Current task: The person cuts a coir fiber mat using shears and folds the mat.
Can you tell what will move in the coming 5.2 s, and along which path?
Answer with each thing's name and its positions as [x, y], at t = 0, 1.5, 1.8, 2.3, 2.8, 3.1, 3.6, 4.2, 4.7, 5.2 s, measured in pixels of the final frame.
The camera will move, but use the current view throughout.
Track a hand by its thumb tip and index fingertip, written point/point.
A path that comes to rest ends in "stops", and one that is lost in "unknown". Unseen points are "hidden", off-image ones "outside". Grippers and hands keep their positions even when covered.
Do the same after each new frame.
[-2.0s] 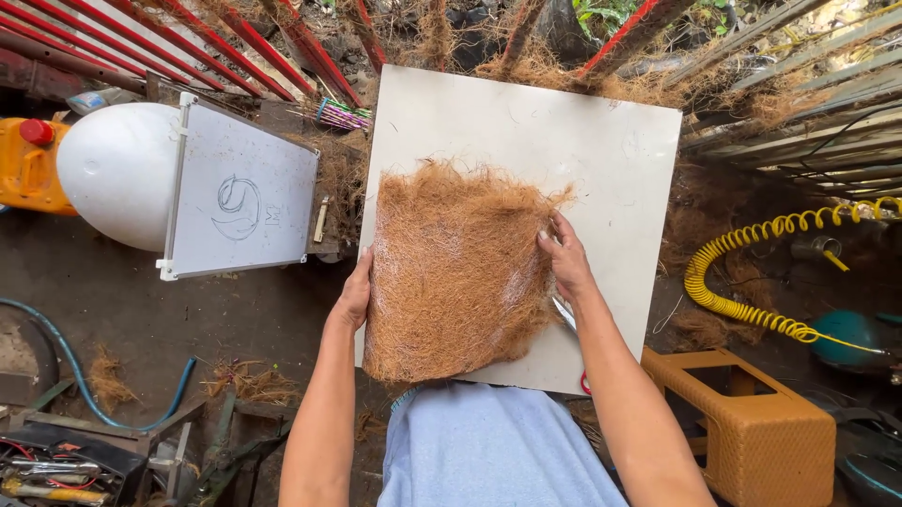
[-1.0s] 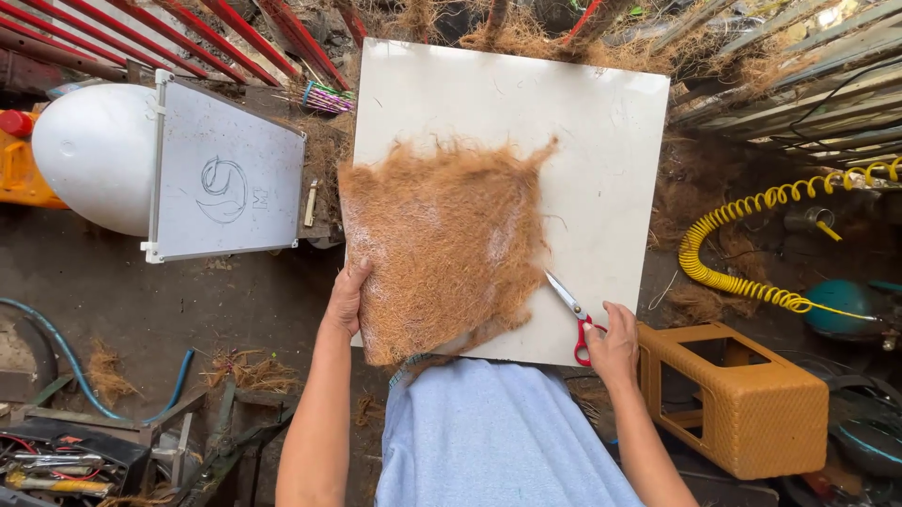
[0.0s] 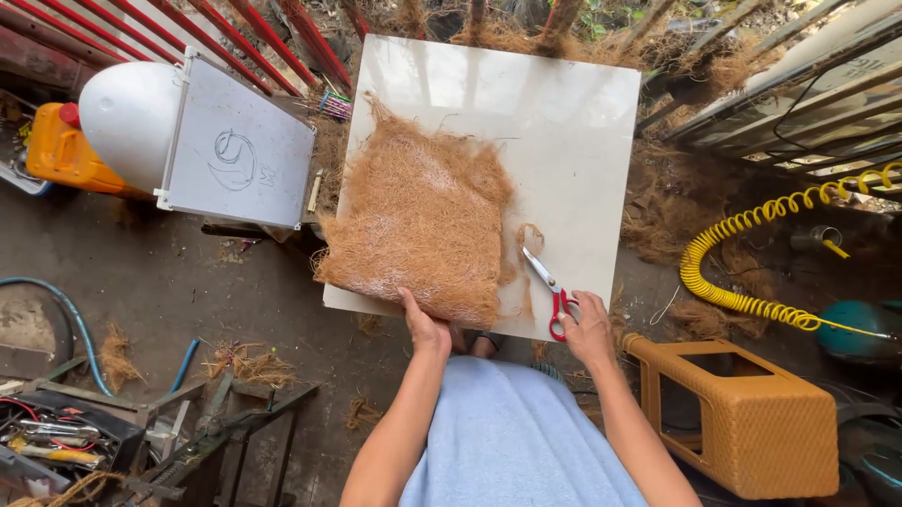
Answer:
brown coir fiber mat: [419, 225] [417, 218] [417, 214] [418, 221] [422, 224] [424, 223] [426, 220] [417, 191] [428, 191] [449, 254]
left hand: [401, 289]/[411, 286] [414, 252]/[405, 226] [380, 186]/[361, 159] [352, 182]/[359, 151] [351, 158]/[384, 133] [372, 168]/[380, 162] [377, 173]/[386, 161] [398, 201]/[398, 184] [360, 224]/[355, 202] [370, 274]/[352, 245]
right hand: [561, 316]/[572, 293] [480, 296]/[496, 272] [487, 285]/[499, 268] [495, 224]/[502, 203] [504, 239]/[500, 207] [503, 215]/[497, 201] [506, 194]/[501, 189] [499, 220]/[521, 193] [525, 188]/[540, 171] [513, 231]/[535, 242]

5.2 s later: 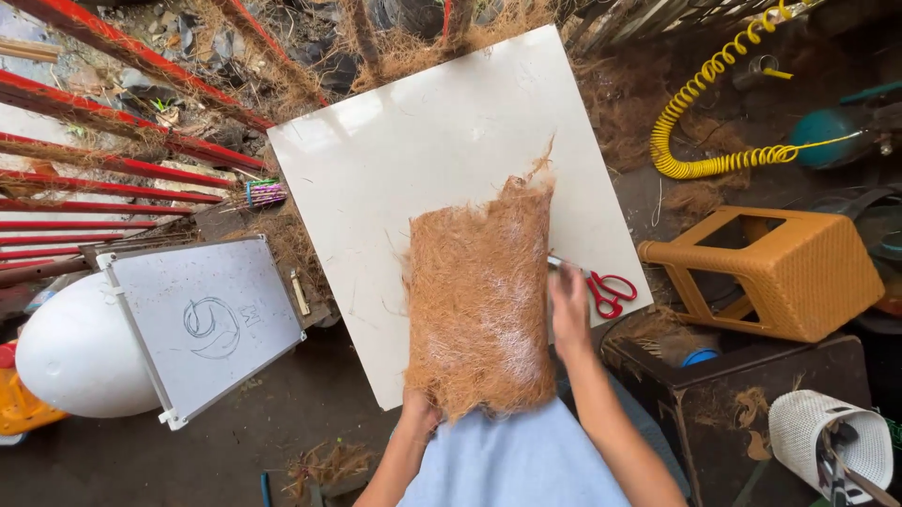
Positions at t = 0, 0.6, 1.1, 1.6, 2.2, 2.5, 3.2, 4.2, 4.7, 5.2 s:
brown coir fiber mat: [479, 303] [442, 287] [451, 288] [443, 296] [443, 311] [442, 312] [487, 301] [416, 317] [421, 336] [423, 322]
left hand: [421, 367]/[386, 346] [407, 364]/[377, 340] [405, 373]/[404, 348] [403, 343]/[365, 302] [399, 354]/[384, 320] [403, 347]/[362, 306] [399, 331]/[373, 266] [458, 407]/[471, 399] [439, 388]/[437, 390] [458, 359]/[445, 362]
right hand: [548, 273]/[565, 262] [493, 356]/[514, 305] [489, 332]/[514, 288] [490, 329]/[505, 278] [493, 330]/[519, 276] [490, 328]/[513, 277] [525, 305]/[521, 259] [467, 329]/[467, 278] [447, 350]/[423, 316] [447, 341]/[424, 312]

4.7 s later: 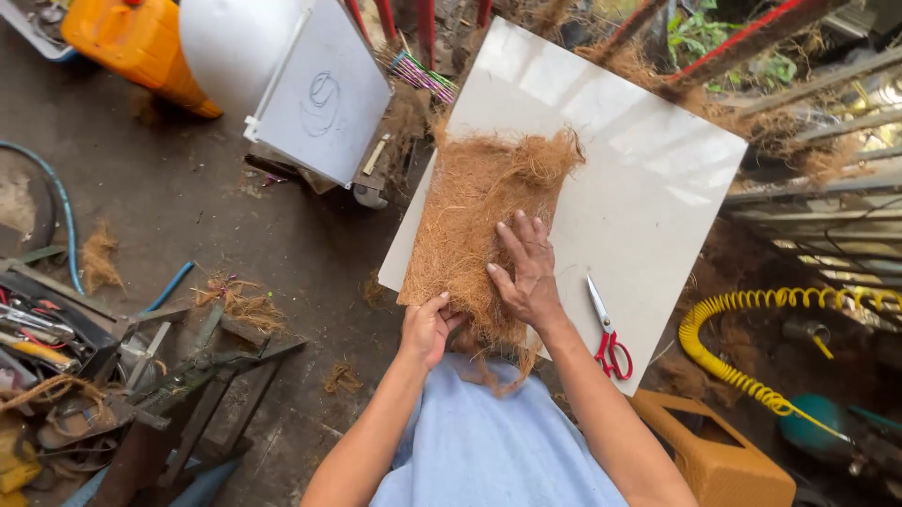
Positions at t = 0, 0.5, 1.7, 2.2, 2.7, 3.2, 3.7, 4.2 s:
brown coir fiber mat: [479, 239] [479, 238] [479, 242] [485, 238] [479, 238] [483, 241] [491, 235] [502, 236]
left hand: [449, 290]/[447, 290] [471, 290]/[453, 287] [443, 280]/[456, 291] [446, 305]/[466, 307] [472, 286]/[457, 315] [477, 310]/[460, 325] [500, 278]/[511, 251] [481, 253]/[490, 207]
right hand: [491, 265]/[499, 225] [491, 262]/[495, 228] [562, 194]/[568, 202] [569, 209]/[568, 219] [570, 224]/[570, 221] [538, 201]/[547, 190] [535, 202]/[551, 178] [495, 276]/[513, 248]

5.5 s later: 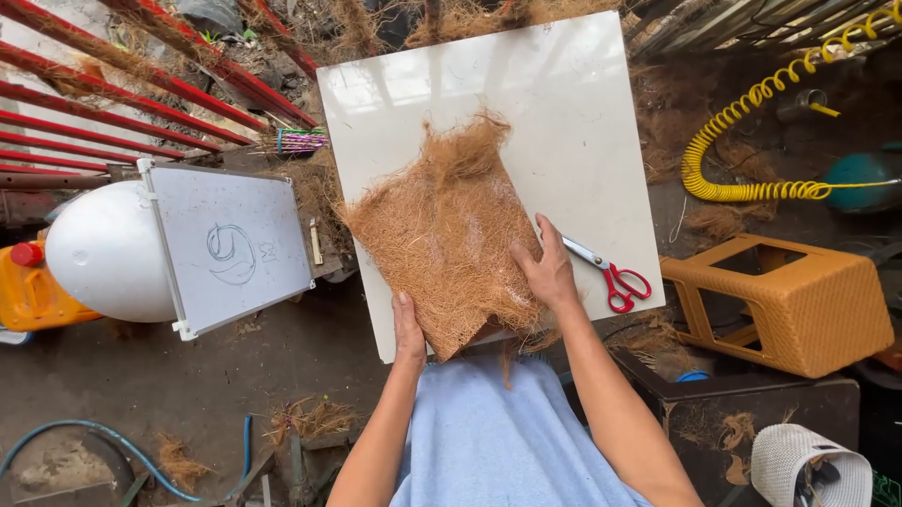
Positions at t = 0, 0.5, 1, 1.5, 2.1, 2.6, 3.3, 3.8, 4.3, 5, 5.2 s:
brown coir fiber mat: [444, 246] [454, 245] [454, 245] [465, 247] [458, 248] [457, 250] [464, 251] [456, 232] [442, 240] stops
small coir fiber tuft: hidden hidden hidden hidden hidden hidden hidden [618, 260] [587, 260] stops
left hand: [403, 288]/[401, 281] [405, 298]/[397, 295] [419, 295]/[407, 288] [410, 234]/[362, 194] [395, 199]/[397, 192] [433, 215]/[428, 201] [433, 220]/[438, 192] [392, 201]/[384, 182] [386, 242]/[370, 228] [388, 237]/[374, 224] [369, 225]/[357, 219]
right hand: [509, 244]/[540, 215] [518, 270]/[555, 241] [526, 268]/[558, 247] [527, 266]/[557, 247] [518, 273]/[550, 254] [504, 275]/[539, 253] [566, 313]/[590, 312] [600, 268]/[611, 259] [650, 283]/[654, 263] [517, 249]/[521, 251] [513, 252]/[527, 250]

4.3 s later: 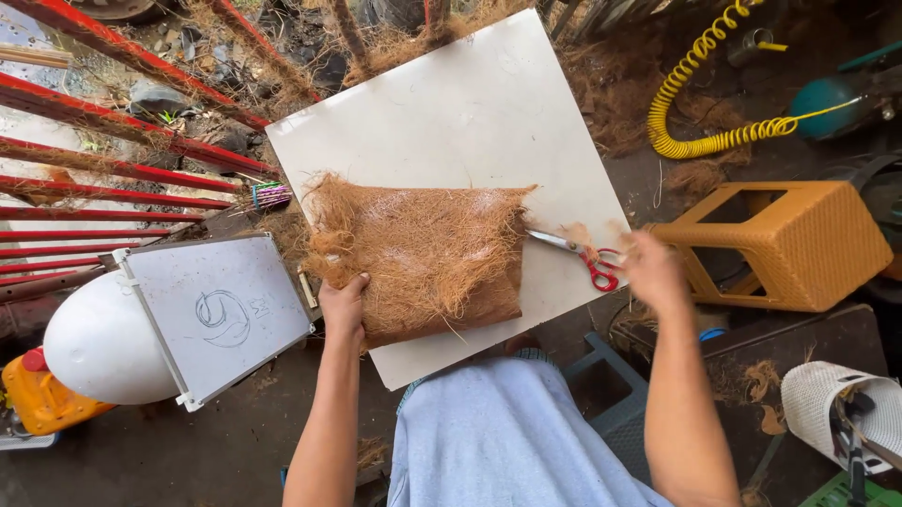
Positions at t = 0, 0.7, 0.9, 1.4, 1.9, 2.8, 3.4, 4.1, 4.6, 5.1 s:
brown coir fiber mat: [419, 261] [423, 257] [422, 256] [425, 257] [427, 256] [444, 254] [424, 251] [392, 264] [394, 270] [369, 262]
left hand: [364, 275]/[347, 265] [365, 270]/[350, 261] [343, 264]/[333, 259] [345, 258]/[334, 243] [395, 290]/[386, 273] [445, 335]/[414, 320] [400, 319]/[372, 298] [351, 305]/[340, 298] [360, 315]/[335, 306] [367, 328]/[308, 310]
right hand: [623, 258]/[624, 237] [490, 253]/[497, 254] [487, 257]/[503, 251] [492, 255]/[498, 256] [491, 259]/[496, 254] [515, 280]/[507, 272] [491, 296]/[483, 280] [464, 287]/[466, 282] [477, 283]/[476, 279] [456, 288]/[454, 285]

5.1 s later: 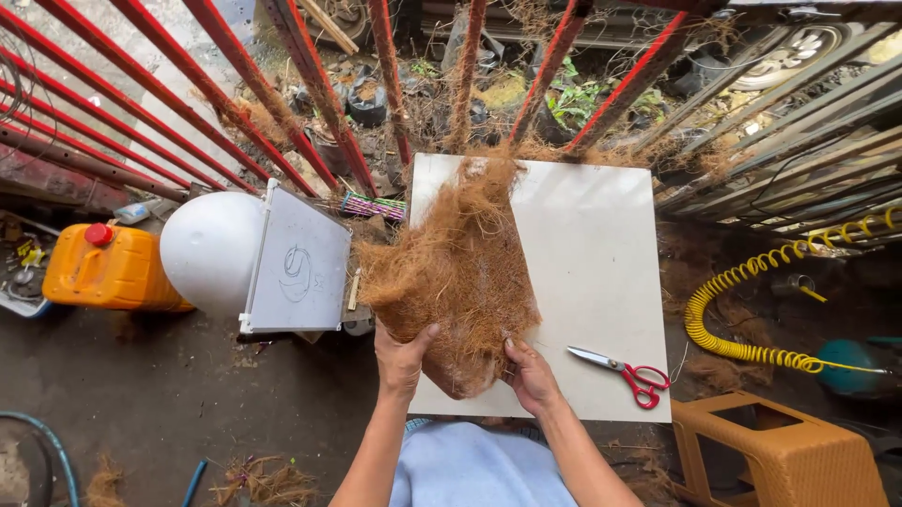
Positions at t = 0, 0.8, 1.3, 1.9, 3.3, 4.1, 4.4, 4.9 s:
brown coir fiber mat: [458, 282] [500, 298] [488, 294] [475, 313] [493, 296] [502, 312] stops
red-handled shears: [622, 369] [622, 369] [622, 369] [622, 369] [622, 369] [626, 377] [636, 406] [635, 501]
thin coir fiber strand: hidden hidden [557, 475] hidden [643, 297] [632, 263] stops
left hand: [443, 327]/[400, 291] [402, 204]/[419, 208] [366, 273]/[372, 273] [405, 273]/[389, 261] [492, 457]/[457, 459] [567, 444]/[565, 445] [572, 438]/[573, 446] [573, 439]/[572, 440]
right hand: [507, 342]/[505, 340] [576, 413]/[571, 417] [550, 439]/[541, 440] [489, 489]/[492, 480] [649, 319]/[651, 319] [638, 402]/[638, 388] [637, 444]/[637, 435] outside

